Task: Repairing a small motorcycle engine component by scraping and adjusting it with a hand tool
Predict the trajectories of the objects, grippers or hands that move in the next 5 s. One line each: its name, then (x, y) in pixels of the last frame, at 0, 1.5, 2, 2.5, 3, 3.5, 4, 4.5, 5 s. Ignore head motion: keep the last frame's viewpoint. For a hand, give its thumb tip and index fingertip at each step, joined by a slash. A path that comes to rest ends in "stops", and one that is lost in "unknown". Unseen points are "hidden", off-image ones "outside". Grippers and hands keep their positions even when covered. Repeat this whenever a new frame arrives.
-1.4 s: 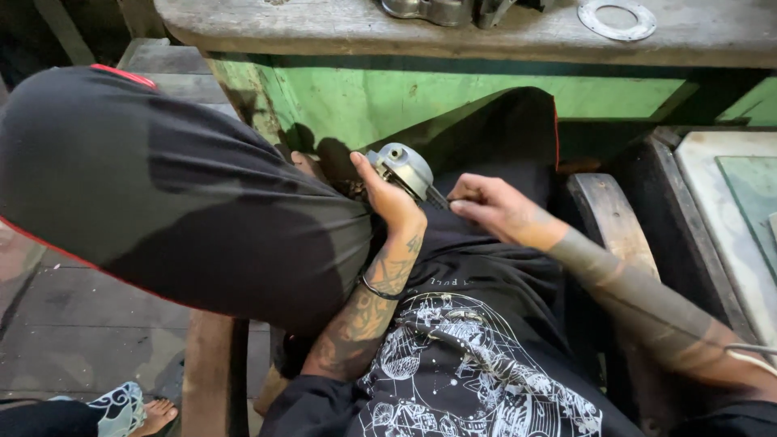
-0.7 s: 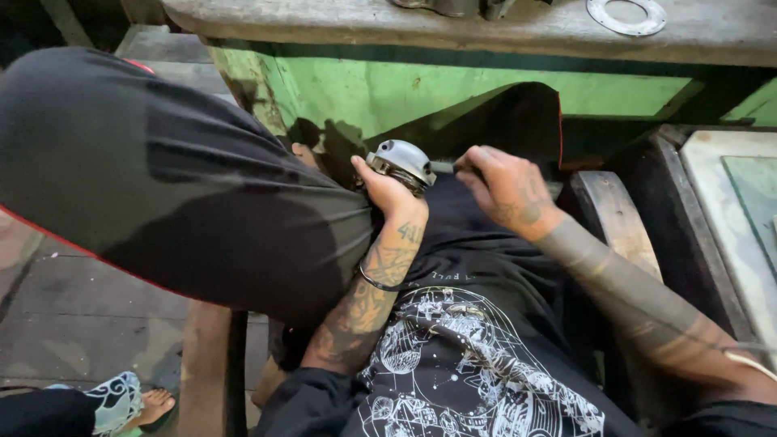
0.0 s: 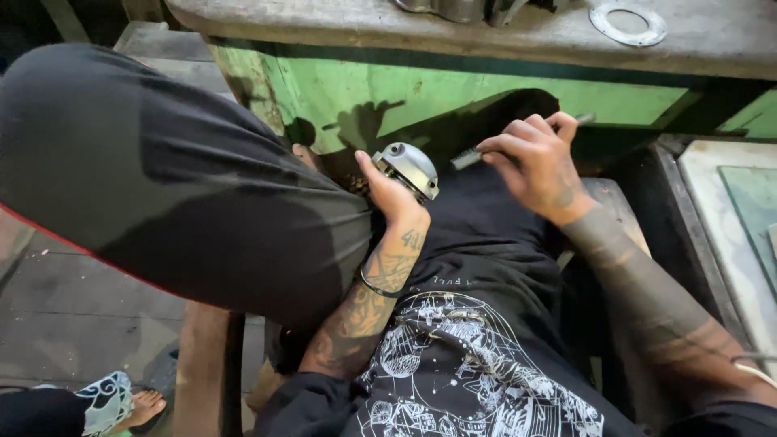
small dark gray wire brush: (522, 140) (485, 200) (499, 180) (482, 205) (486, 223) (487, 218) (489, 204) (536, 173) (537, 141)
right hand: (479, 158)/(484, 153) (461, 188)/(462, 184) (461, 174)/(466, 180) (450, 195)/(456, 192) (455, 204)/(454, 201) (460, 201)/(459, 202) (458, 192)/(461, 188) (497, 176)/(499, 173) (493, 152)/(502, 146)

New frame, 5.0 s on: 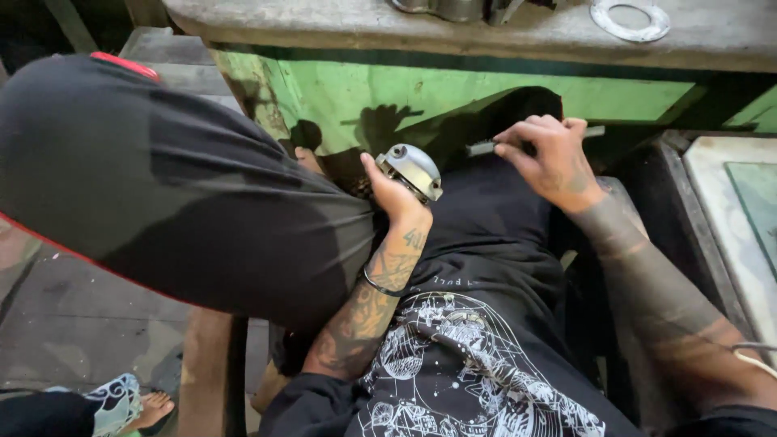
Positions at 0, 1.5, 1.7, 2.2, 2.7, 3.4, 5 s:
small silver dome-shaped engine component: (410, 171) (551, 140) (561, 141) (573, 144) (551, 152) (547, 157) (555, 142)
small dark gray wire brush: (535, 141) (569, 121) (582, 117) (566, 154) (550, 159) (546, 165) (554, 157)
left hand: (366, 143)/(388, 146) (535, 81)/(550, 98) (478, 50)/(483, 70) (392, 107)/(387, 100) (346, 125)/(335, 123) (356, 122)/(350, 126) (416, 181)/(416, 180)
right hand: (492, 153)/(501, 146) (541, 140)/(552, 111) (577, 121)/(566, 113) (599, 117)/(555, 121) (571, 126)/(535, 131) (563, 133)/(531, 137) (575, 117)/(544, 124)

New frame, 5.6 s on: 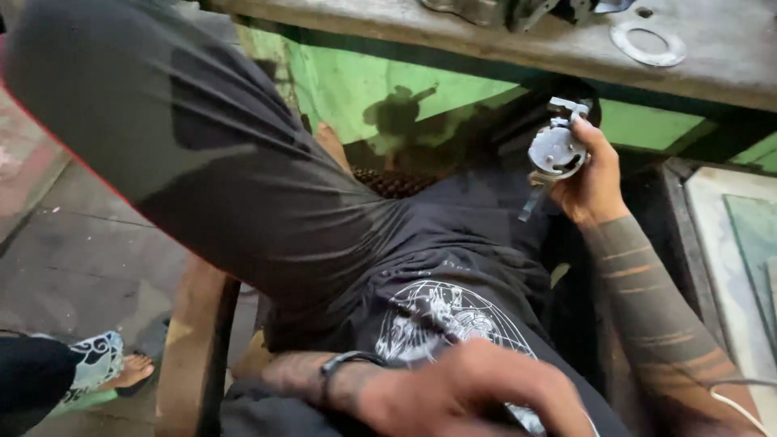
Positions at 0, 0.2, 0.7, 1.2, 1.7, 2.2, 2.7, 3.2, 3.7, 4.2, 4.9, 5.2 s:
small silver dome-shaped engine component: (557, 146) (551, 147) (535, 165) (503, 150) (467, 164) (471, 161) (476, 169) (473, 166) (474, 176) (472, 179) (469, 175) (464, 177)
small dark gray wire brush: (554, 163) (548, 164) (551, 150) (532, 158) (544, 162) (565, 142) (583, 138) (593, 135) (586, 138) (579, 140) (566, 151) (570, 143)
left hand: (416, 260)/(421, 245) (416, 255)/(417, 239) (484, 230)/(479, 216) (518, 159)/(492, 114) (449, 139)/(471, 108) (457, 149)/(472, 110) (468, 157)/(489, 112) (467, 150)/(484, 108) (473, 158)/(492, 128) (472, 160)/(493, 135) (468, 156)/(487, 127) (462, 155)/(484, 131)
right hand: (581, 119)/(553, 125) (571, 126)/(544, 132) (545, 141)/(532, 134) (509, 147)/(509, 133) (496, 167)/(499, 152) (518, 162)/(523, 145) (531, 154)/(535, 143) (529, 150)/(537, 142) (525, 154)/(533, 147) (523, 160)/(530, 153) (513, 162)/(520, 154) (509, 154)/(519, 152)

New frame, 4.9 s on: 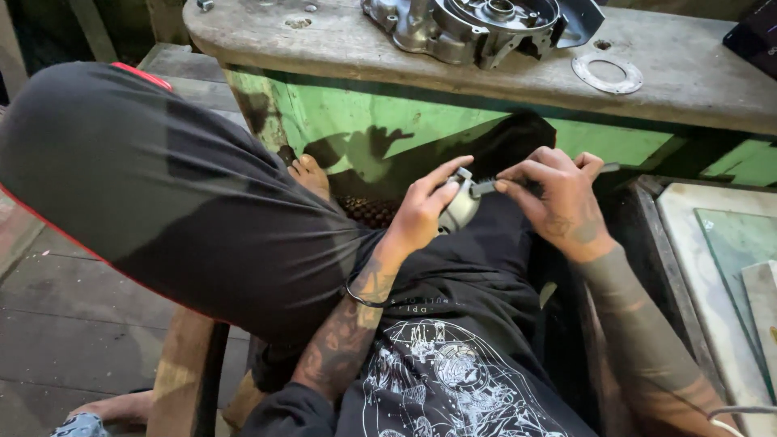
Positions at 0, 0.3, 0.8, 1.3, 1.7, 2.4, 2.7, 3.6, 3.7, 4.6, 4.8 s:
small silver dome-shaped engine component: (458, 203) (454, 205) (449, 179) (447, 179) (440, 176) (447, 180) (445, 183) (451, 193) (451, 192) (461, 219) (451, 209)
small dark gray wire brush: (545, 177) (548, 170) (533, 212) (512, 232) (530, 191) (535, 190) (511, 223) (540, 167) (552, 161) (523, 182) (549, 165)
left hand: (455, 185)/(471, 158) (450, 185)/(469, 161) (444, 176)/(447, 134) (450, 183)/(442, 134) (441, 172)/(427, 132) (448, 176)/(436, 135) (444, 177)/(433, 135) (444, 178)/(447, 140) (444, 177)/(448, 138) (460, 195)/(482, 175) (443, 185)/(467, 165)
right hand: (497, 189)/(503, 182) (493, 182)/(502, 180) (502, 186)/(505, 191) (488, 199)/(482, 204) (481, 186)/(497, 191) (488, 187)/(499, 183) (477, 202)/(484, 208) (501, 186)/(503, 173) (509, 176)/(515, 166) (495, 193)/(500, 184) (510, 175)/(517, 166)

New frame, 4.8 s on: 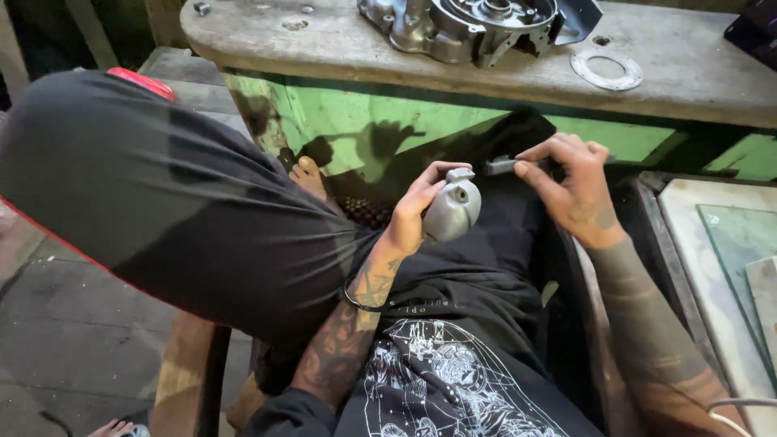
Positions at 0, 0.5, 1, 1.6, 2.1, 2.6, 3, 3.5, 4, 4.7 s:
small silver dome-shaped engine component: (452, 208) (458, 209) (449, 208) (468, 225) stops
small dark gray wire brush: (550, 161) (532, 166) (549, 161) (553, 167) (529, 181) (554, 162) (545, 167) (519, 179) (546, 162) (542, 166)
left hand: (443, 184)/(467, 163) (447, 188)/(467, 172) (441, 187)/(468, 176) (470, 211)/(487, 185) (471, 213)/(488, 187) (472, 211)/(488, 188) (473, 213)/(489, 189) stops
right hand: (510, 171)/(518, 163) (499, 176)/(506, 169) (512, 170)/(517, 163) (515, 170)/(527, 177) (500, 183)/(514, 191) (515, 168)/(527, 173) (512, 175)/(527, 179) (494, 193)/(511, 192) (509, 170)/(524, 175) (506, 176)/(524, 180)

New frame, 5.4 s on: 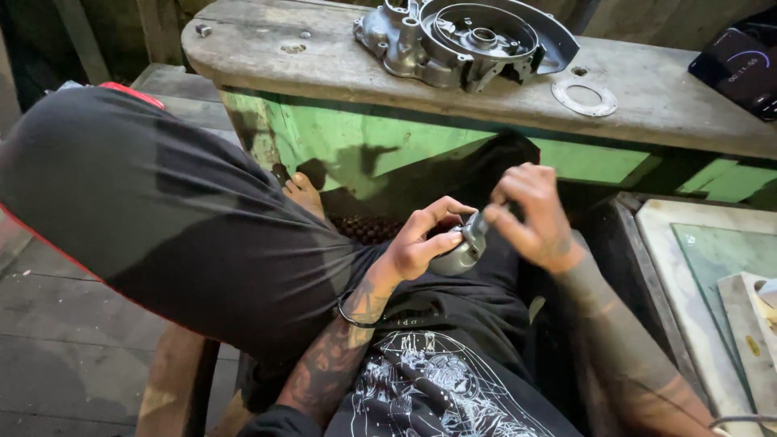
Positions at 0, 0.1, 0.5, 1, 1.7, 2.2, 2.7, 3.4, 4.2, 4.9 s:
small silver dome-shaped engine component: (460, 245) (458, 246) (458, 245) (457, 247) (456, 240) (455, 240) (455, 238) (450, 234) (452, 237) (443, 228)
small dark gray wire brush: (510, 199) (504, 209) (510, 195) (510, 200) (515, 196) (510, 196) (501, 199) (504, 197) (528, 186) (513, 192)
left hand: (462, 236)/(477, 212) (461, 234)/(475, 210) (462, 234)/(475, 212) (460, 235)/(472, 231) (459, 225)/(469, 220) (459, 224)/(468, 219) (458, 222)/(467, 218) (449, 217)/(462, 212) (449, 218)/(461, 218) (434, 208)/(448, 210)
right hand: (483, 210)/(502, 210) (476, 221)/(497, 217) (483, 206)/(503, 205) (480, 213)/(501, 208) (488, 202)/(503, 202) (482, 207)/(498, 204) (479, 211)/(497, 207) (478, 203)/(498, 201) (487, 197)/(509, 194) (482, 204)/(500, 203)

